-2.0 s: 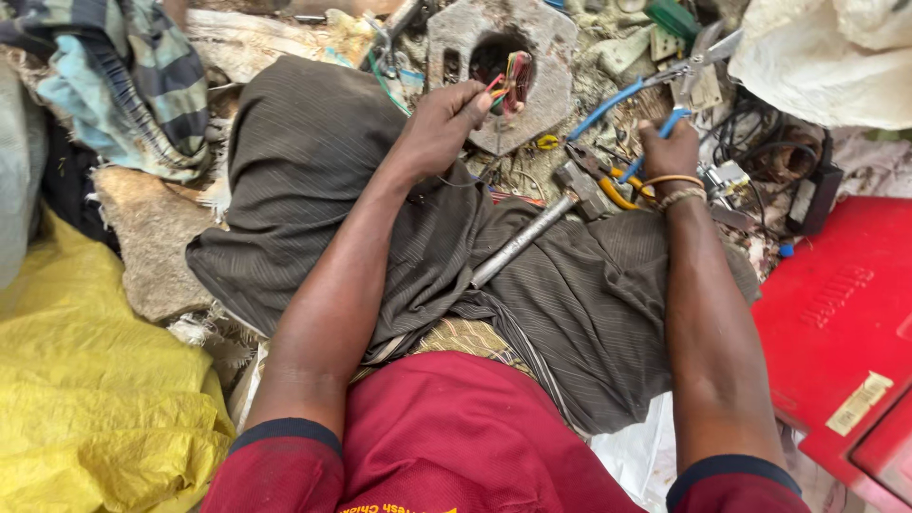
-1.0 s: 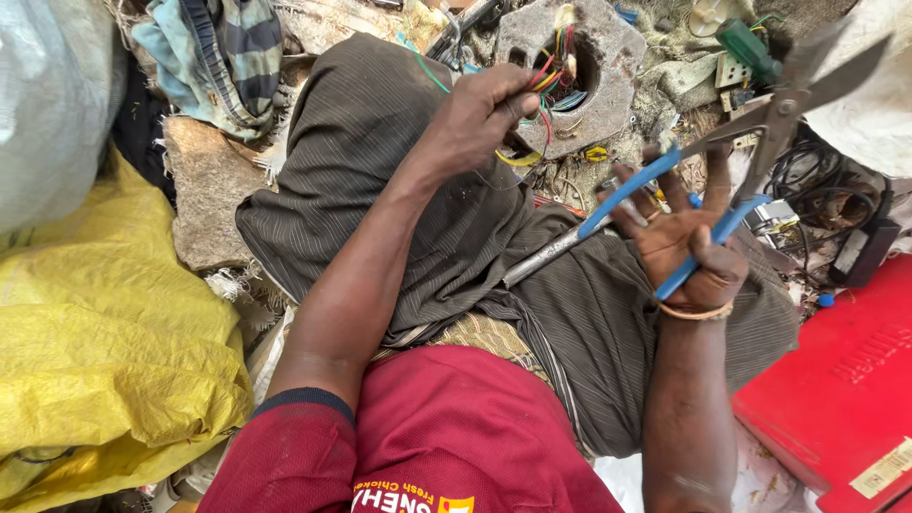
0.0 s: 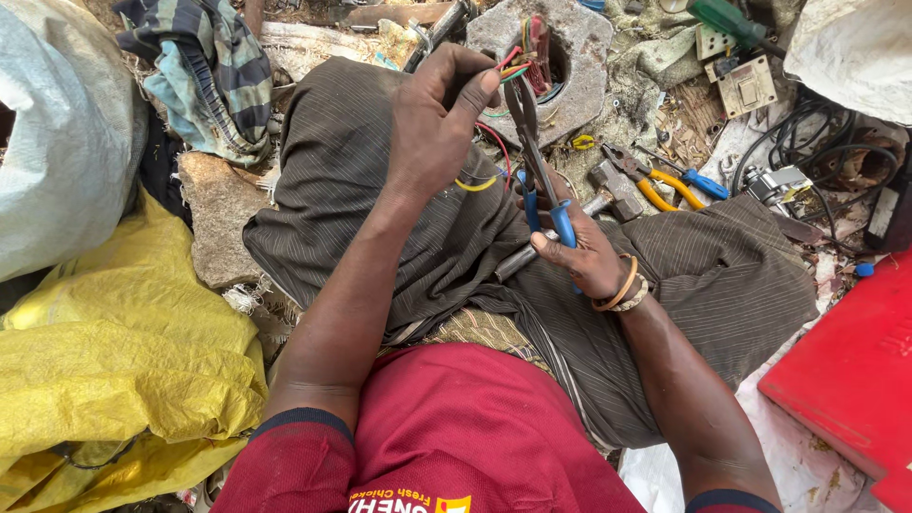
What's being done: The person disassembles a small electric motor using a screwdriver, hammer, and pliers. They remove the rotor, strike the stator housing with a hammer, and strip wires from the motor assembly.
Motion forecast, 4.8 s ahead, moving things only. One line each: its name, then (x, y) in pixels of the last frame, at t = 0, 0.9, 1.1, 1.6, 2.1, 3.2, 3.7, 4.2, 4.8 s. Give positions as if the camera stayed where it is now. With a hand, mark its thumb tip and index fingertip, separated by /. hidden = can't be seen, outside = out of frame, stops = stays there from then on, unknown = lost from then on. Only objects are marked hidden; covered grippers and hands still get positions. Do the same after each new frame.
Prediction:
blue-handled metal snips: (537, 164) (569, 157) (607, 131) (620, 132) (615, 129) (564, 159) (635, 143) stops
bundle of colored wires with small component: (513, 68) (517, 112) (535, 101) (555, 96) (548, 92) (495, 59) (481, 81) (703, 219) (693, 163)
left hand: (497, 78)/(493, 77) (492, 119)/(495, 139) (489, 118)/(500, 137) (522, 113)/(544, 118) (511, 106)/(540, 108) (459, 75)/(475, 63) (474, 127)/(494, 118) (535, 121)/(516, 109) (525, 116)/(524, 115)
right hand: (534, 242)/(541, 167) (563, 218)/(549, 162) (597, 191)/(584, 140) (616, 173)/(596, 135) (614, 173)/(594, 137) (584, 212)/(554, 172) (620, 162)/(708, 111) (736, 185)/(718, 181) (740, 148)/(704, 148)

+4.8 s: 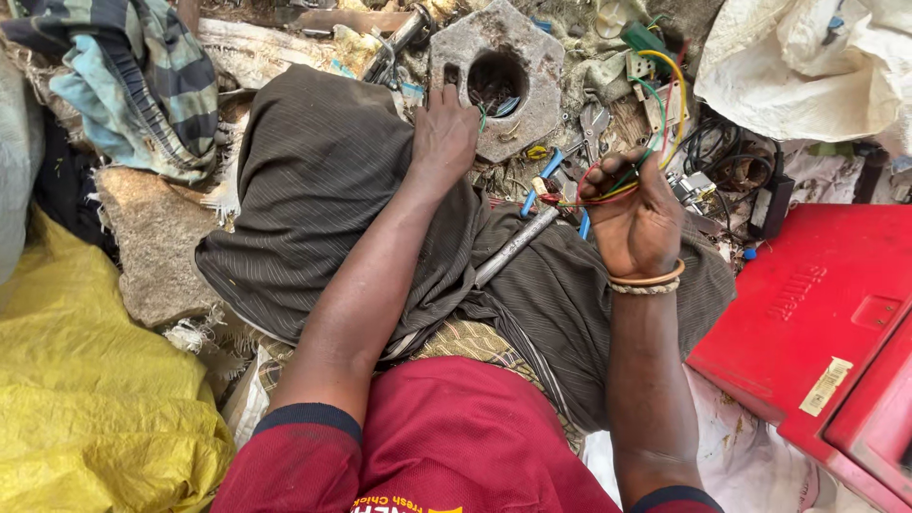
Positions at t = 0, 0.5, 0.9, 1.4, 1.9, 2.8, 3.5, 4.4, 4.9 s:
bundle of colored wires with small component: (627, 171) (618, 147) (647, 137) (561, 170) (574, 176) (711, 176) (707, 139) (617, 119) (605, 115)
left hand: (465, 125)/(464, 124) (498, 94)/(506, 97) (471, 84)/(473, 100) (538, 168)/(530, 164) (491, 106)/(478, 95) (494, 336)/(473, 311) (554, 180)/(566, 157) (508, 108)/(517, 97) (541, 150)/(542, 85)
right hand: (664, 158)/(636, 158) (649, 137)/(612, 139) (699, 122)/(659, 132) (585, 144)/(564, 134) (611, 132)/(584, 143) (721, 166)/(733, 149) (772, 142)/(777, 126) (628, 108)/(634, 88) (600, 100)/(599, 86)

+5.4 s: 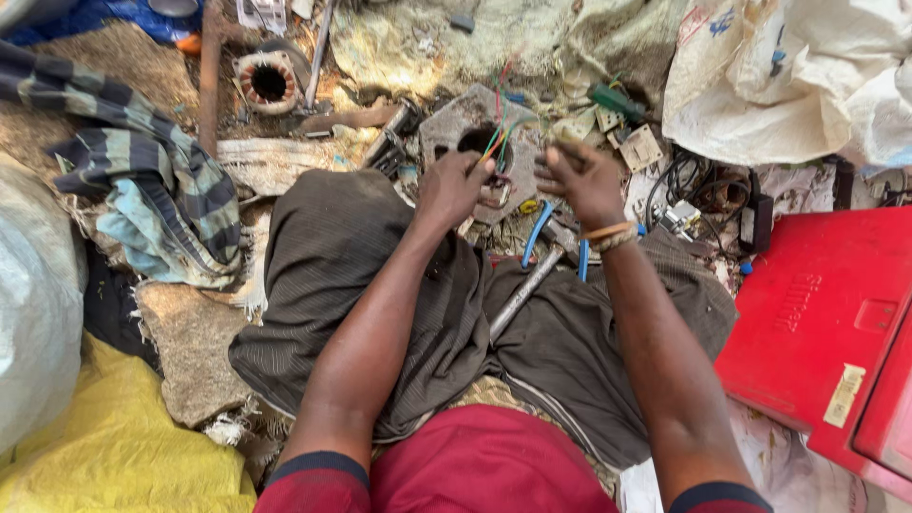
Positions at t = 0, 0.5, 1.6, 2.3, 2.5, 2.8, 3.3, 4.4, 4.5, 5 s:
blue-handled metal snips: (560, 221) (560, 221) (548, 250) (509, 250) (509, 251) (521, 276) (534, 255) stops
bundle of colored wires with small component: (494, 150) (465, 140) (428, 116) (470, 144) (467, 144) (408, 111) (443, 129) (585, 173) (590, 148) (580, 141)
left hand: (493, 160)/(484, 162) (459, 131)/(456, 133) (458, 131)/(455, 122) (495, 172)/(493, 162) (488, 168)/(487, 157) (430, 120)/(432, 119) (453, 129)/(450, 128) (579, 186)/(574, 183) (582, 172)/(574, 174) (571, 145)/(574, 142)
right hand: (550, 155)/(554, 144) (533, 240)/(579, 204) (520, 296)/(520, 236) (493, 287)/(490, 234) (493, 288)/(484, 247) (513, 290)/(508, 275) (526, 184)/(510, 173) (585, 181)/(580, 167) (592, 171)/(582, 148) (592, 147)/(558, 110)

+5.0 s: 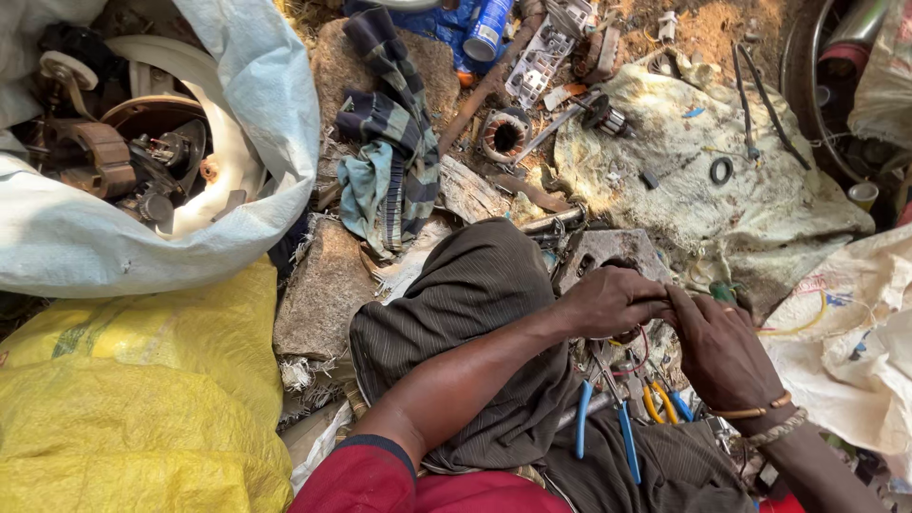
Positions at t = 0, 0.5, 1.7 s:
bundle of colored wires with small component: (677, 313) (701, 58) hidden
left hand: (668, 312)/(666, 310) (584, 195)/(569, 178) (518, 182)/(512, 173)
right hand: (687, 324)/(675, 280) (707, 18)/(675, 21) (564, 464)/(566, 451)

